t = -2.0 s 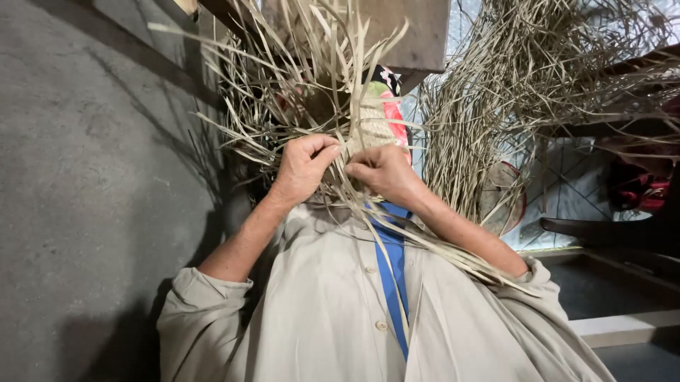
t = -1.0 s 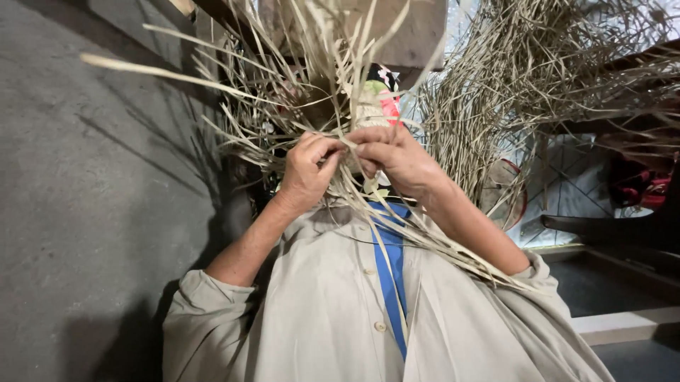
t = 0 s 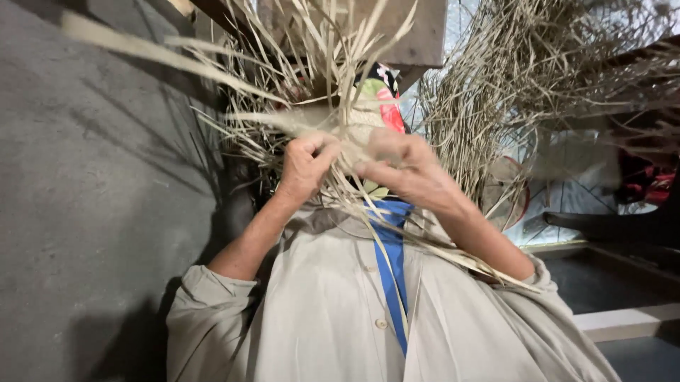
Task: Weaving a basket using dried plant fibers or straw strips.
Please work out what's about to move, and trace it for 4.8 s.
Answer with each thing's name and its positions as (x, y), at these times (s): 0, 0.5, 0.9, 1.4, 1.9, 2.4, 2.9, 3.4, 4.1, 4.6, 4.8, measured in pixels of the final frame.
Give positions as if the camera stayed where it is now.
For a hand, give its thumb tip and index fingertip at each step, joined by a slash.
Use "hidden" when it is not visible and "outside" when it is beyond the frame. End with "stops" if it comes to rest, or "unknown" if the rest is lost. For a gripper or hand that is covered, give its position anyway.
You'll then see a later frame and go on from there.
partly woven straw basket: (348, 127) (350, 126) (345, 126) (345, 125) (346, 125) (345, 133) (340, 130) (335, 126) (335, 122) (344, 123) (345, 127)
left hand: (339, 145)/(339, 150) (340, 148)/(337, 158) (344, 151)/(337, 153) (336, 148)/(332, 160) (340, 146)/(333, 159) (302, 99)/(299, 101) (329, 145)/(321, 155) (331, 141)/(324, 147) (332, 141)/(324, 143) (335, 134)/(326, 142) (335, 135)/(322, 151)
right hand: (356, 169)/(363, 168) (354, 166)/(355, 159) (358, 144)/(347, 129) (344, 161)/(346, 162) (368, 152)/(364, 162) (341, 178)/(350, 187) (338, 184)/(339, 168) (443, 243)/(448, 244) (333, 146)/(321, 129) (302, 200)/(299, 195) (321, 248)/(321, 243)

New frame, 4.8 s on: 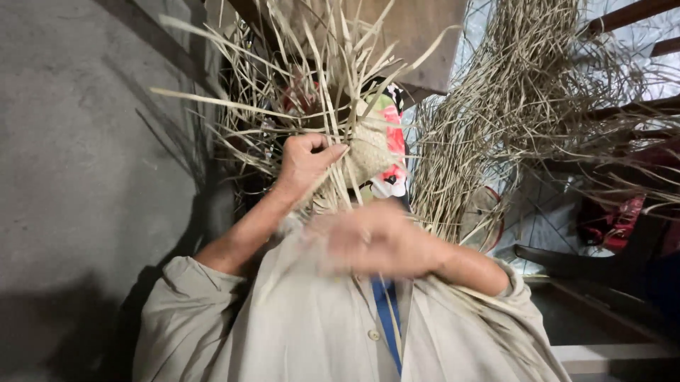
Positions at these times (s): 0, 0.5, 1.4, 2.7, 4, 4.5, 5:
left hand: (344, 147)/(328, 160) (333, 155)/(325, 159) (338, 152)/(339, 150) (346, 162)/(350, 158) (349, 157)/(347, 168) (354, 163)/(349, 171) (357, 163)/(344, 167)
right hand: (332, 262)/(332, 257) (339, 175)/(340, 180) (340, 145)/(335, 136) (350, 183)/(352, 182) (350, 179)/(356, 175) (355, 184)/(355, 180) (383, 160)/(378, 159)

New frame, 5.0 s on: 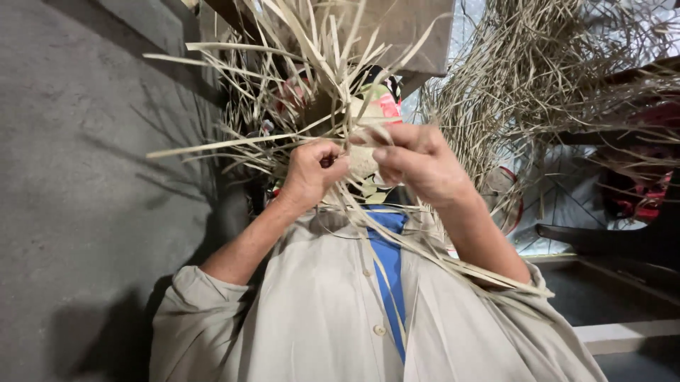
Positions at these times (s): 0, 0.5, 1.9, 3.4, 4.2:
partly woven straw basket: (350, 132) (350, 126) (355, 129) (345, 123) (344, 118)
left hand: (352, 159)/(339, 164) (344, 155)/(330, 171) (353, 153)/(342, 160) (332, 140)/(326, 145) (340, 141)/(336, 133)
right hand: (369, 154)/(365, 154) (352, 165)/(361, 167) (336, 186)/(347, 197) (329, 176)/(340, 186) (337, 144)/(336, 132)

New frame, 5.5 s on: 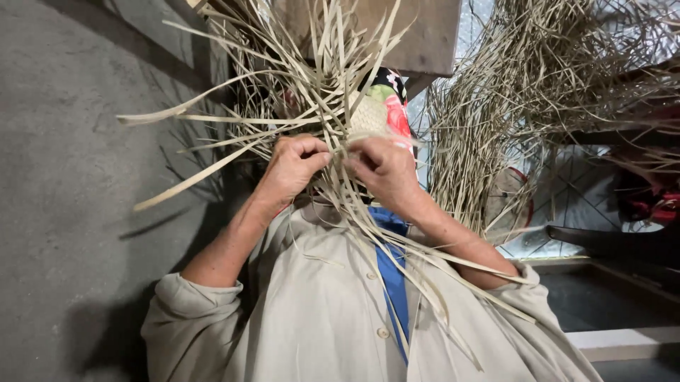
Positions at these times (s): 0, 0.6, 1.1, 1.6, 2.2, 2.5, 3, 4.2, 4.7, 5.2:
left hand: (333, 159)/(336, 155) (330, 161)/(338, 157) (334, 156)/(334, 158) (337, 153)/(338, 161) (340, 157)/(344, 157) (340, 161)/(338, 160) (335, 155)/(334, 162) (340, 166)/(324, 172) (342, 153)/(326, 170) (342, 155)/(331, 166)
right hand: (343, 164)/(342, 151) (333, 150)/(330, 142) (332, 139)/(331, 133) (339, 175)/(346, 167) (354, 163)/(350, 170) (359, 140)/(343, 133) (342, 148)/(344, 140) (361, 161)/(349, 156) (350, 154)/(344, 142) (350, 152)/(347, 140)

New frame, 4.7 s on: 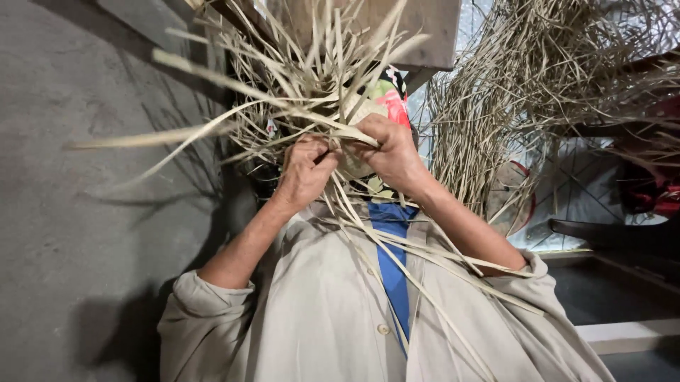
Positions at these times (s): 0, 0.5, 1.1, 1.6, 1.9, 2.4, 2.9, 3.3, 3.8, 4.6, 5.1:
left hand: (341, 150)/(325, 167) (341, 152)/(330, 163) (344, 149)/(335, 161) (350, 148)/(342, 161) (343, 148)/(333, 142) (335, 141)/(333, 142) (330, 124)/(322, 154) (327, 154)/(323, 153) (332, 165)/(337, 159) (331, 151)/(333, 164) (345, 160)/(346, 158)
right hand: (349, 151)/(342, 139) (349, 148)/(345, 137) (349, 187)/(353, 178) (354, 159)/(348, 149) (339, 156)/(332, 140) (330, 158)/(336, 168) (343, 170)/(348, 177) (340, 169)/(342, 181) (328, 141)/(322, 147) (331, 166)/(334, 168) (348, 180)/(350, 180)

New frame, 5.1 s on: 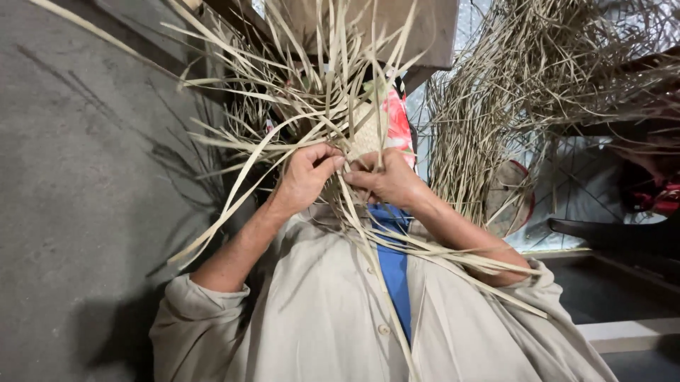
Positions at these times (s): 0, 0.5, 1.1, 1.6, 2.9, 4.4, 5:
partly woven straw basket: (353, 132) (347, 128) (346, 125) (351, 129) (341, 127) (347, 117) (349, 113)
left hand: (344, 159)/(345, 158) (339, 163)/(338, 157) (333, 151)/(334, 153) (342, 152)/(338, 165) (337, 152)/(328, 165) (275, 56)/(263, 48) (353, 132)/(341, 135)
right hand: (347, 180)/(349, 180) (351, 153)/(342, 142) (340, 162)/(339, 153) (352, 178)/(354, 177) (342, 149)/(347, 149) (338, 171)/(364, 182) (348, 158)/(353, 154)

